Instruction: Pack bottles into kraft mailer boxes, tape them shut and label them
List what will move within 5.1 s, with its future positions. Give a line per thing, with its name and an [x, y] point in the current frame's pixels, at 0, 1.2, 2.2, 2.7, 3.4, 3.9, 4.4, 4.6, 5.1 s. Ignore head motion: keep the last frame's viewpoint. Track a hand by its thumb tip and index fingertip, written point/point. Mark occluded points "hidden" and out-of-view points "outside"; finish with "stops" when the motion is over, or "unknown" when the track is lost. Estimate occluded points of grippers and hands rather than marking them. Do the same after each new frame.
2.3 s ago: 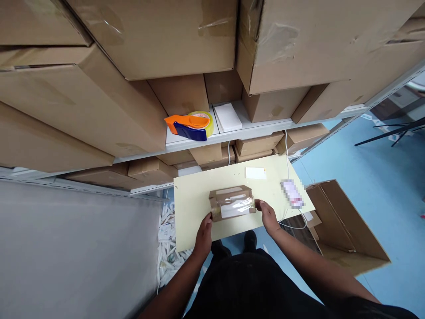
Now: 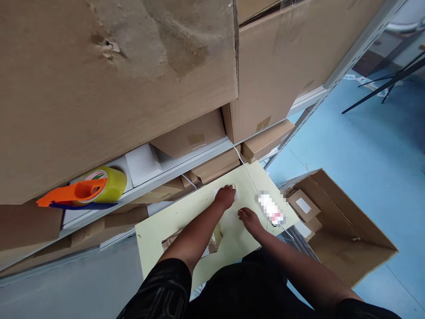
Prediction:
white shipping label: [232, 190] [213, 198] [177, 230] [150, 304] outside outside [153, 313] outside [144, 314]
left hand: [233, 199]/[234, 195] [206, 194]/[202, 194] [172, 236]/[175, 238] outside outside outside outside outside outside
right hand: [240, 211]/[238, 214] [223, 203]/[218, 196] [190, 240]/[188, 226] outside outside outside outside/[165, 312] outside [150, 312]/[153, 318]

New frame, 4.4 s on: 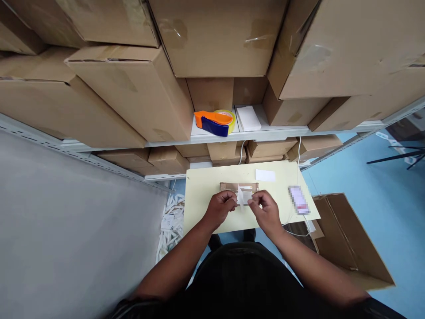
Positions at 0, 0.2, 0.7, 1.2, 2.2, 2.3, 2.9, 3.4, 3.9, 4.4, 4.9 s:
taped kraft mailer box: [239, 190] [239, 190] [239, 190] [239, 190] [239, 190] [239, 190] [238, 193] [239, 193] [291, 175] [392, 213] [381, 228]
white shipping label: [242, 197] [240, 200] [226, 202] [231, 196] [241, 192] [240, 191] [238, 194] [239, 195] [291, 176] [390, 213] [382, 235]
left hand: [236, 200]/[236, 202] [236, 201]/[236, 204] [210, 212]/[210, 213] [147, 240]/[147, 241] [230, 195]/[229, 199] [229, 192]/[228, 197] [228, 193]/[222, 190] [228, 190]/[226, 189] [279, 169]/[274, 164] [389, 191]/[376, 187] [364, 192]/[354, 194]
right hand: [247, 200]/[251, 198] [238, 203]/[239, 206] [237, 198]/[237, 202] [237, 197]/[238, 200] [251, 195]/[252, 199] [250, 196]/[252, 201] [250, 196]/[254, 195] [259, 191]/[259, 187] [327, 181]/[320, 179] outside/[423, 237] [399, 228]/[388, 229]

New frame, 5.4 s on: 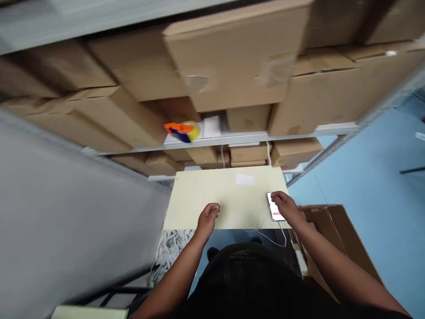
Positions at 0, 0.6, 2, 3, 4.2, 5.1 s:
green product box: hidden outside outside hidden [183, 210] [190, 202]
left hand: [218, 206]/[220, 208] [102, 285]/[109, 278] outside unknown
right hand: [273, 196]/[271, 198] [168, 227]/[173, 225] outside outside [193, 207]/[195, 212] [199, 200]/[203, 199]

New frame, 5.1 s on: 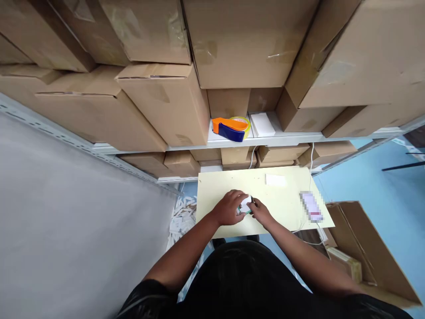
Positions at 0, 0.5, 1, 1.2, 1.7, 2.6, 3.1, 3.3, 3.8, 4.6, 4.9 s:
green product box: [245, 206] [246, 207] [247, 204] [247, 203] [250, 205] [246, 207] [247, 219] stops
white bottle with metallic cap: hidden hidden [244, 201] [244, 201] [248, 201] [236, 188] [246, 179] [245, 185] [256, 191] [241, 191] [249, 198]
left hand: [242, 215]/[248, 199] [242, 212]/[240, 206] [237, 203]/[235, 199] [234, 204]/[236, 200] [251, 208]/[245, 200] [226, 193]/[225, 183] [223, 172]/[219, 159] [247, 181]/[239, 173] [263, 190]/[252, 181] [252, 194]/[242, 186] [255, 206]/[250, 188]
right hand: [248, 203]/[248, 202] [246, 208]/[246, 203] [245, 208]/[248, 190] [246, 205]/[249, 189] [253, 207]/[249, 191] [251, 212]/[250, 188] [263, 187]/[252, 181] [254, 204]/[255, 186] [272, 211]/[263, 194] [249, 218]/[252, 200] [253, 186]/[261, 162]

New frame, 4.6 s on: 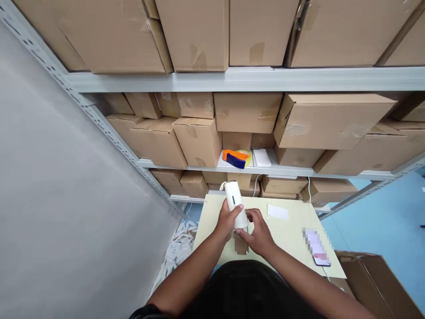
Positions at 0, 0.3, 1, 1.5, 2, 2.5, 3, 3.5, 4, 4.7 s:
green product box: [241, 243] [241, 243] [241, 229] [245, 236] [245, 232] [245, 231] [246, 226] [246, 226] [245, 222] [244, 222]
white bottle with metallic cap: [236, 205] [242, 213] [257, 205] [243, 215] [249, 216] [245, 227] hidden hidden hidden hidden
left hand: [243, 205]/[237, 201] [245, 217]/[245, 205] [240, 228]/[236, 217] [235, 227]/[235, 227] [238, 226]/[234, 229] [239, 228]/[237, 231] [239, 241]/[244, 226] [239, 236]/[243, 226] [242, 229]/[241, 214] [245, 230]/[242, 212]
right hand: [239, 228]/[244, 212] [244, 199]/[254, 184] [259, 194]/[265, 184] [249, 208]/[252, 197] [250, 218]/[251, 202] [246, 233]/[242, 223] [257, 243]/[249, 227] [257, 235]/[248, 226] [250, 222]/[248, 214] [247, 218]/[246, 214]

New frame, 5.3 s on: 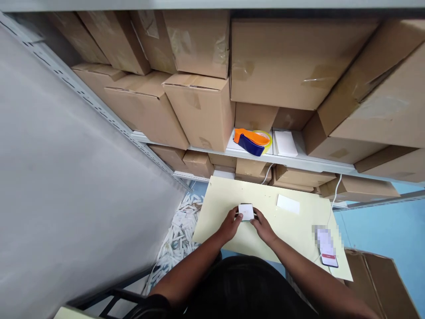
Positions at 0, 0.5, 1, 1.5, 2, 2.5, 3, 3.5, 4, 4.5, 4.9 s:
green product box: [246, 213] [222, 183] [223, 186] [223, 186] [223, 186] [223, 186] [223, 186] [223, 186] [223, 186] hidden hidden
orange and blue tape dispenser: [252, 141] [252, 141] [252, 141] [252, 141] [251, 143] [266, 203] [274, 234] [289, 241] hidden hidden hidden
left hand: [241, 214]/[241, 207] [217, 183]/[219, 178] [212, 211]/[212, 208] [221, 241]/[223, 241] [225, 242]/[224, 240] [220, 238]/[220, 236] [232, 238]/[231, 236] [223, 269]/[222, 265] outside unknown
right hand: [252, 219]/[250, 208] [225, 185]/[225, 181] [238, 205]/[236, 204] [255, 220]/[252, 221] [254, 151]/[260, 145] [270, 218]/[271, 210] [275, 242]/[273, 237] [253, 240]/[252, 240] outside/[186, 318] outside outside

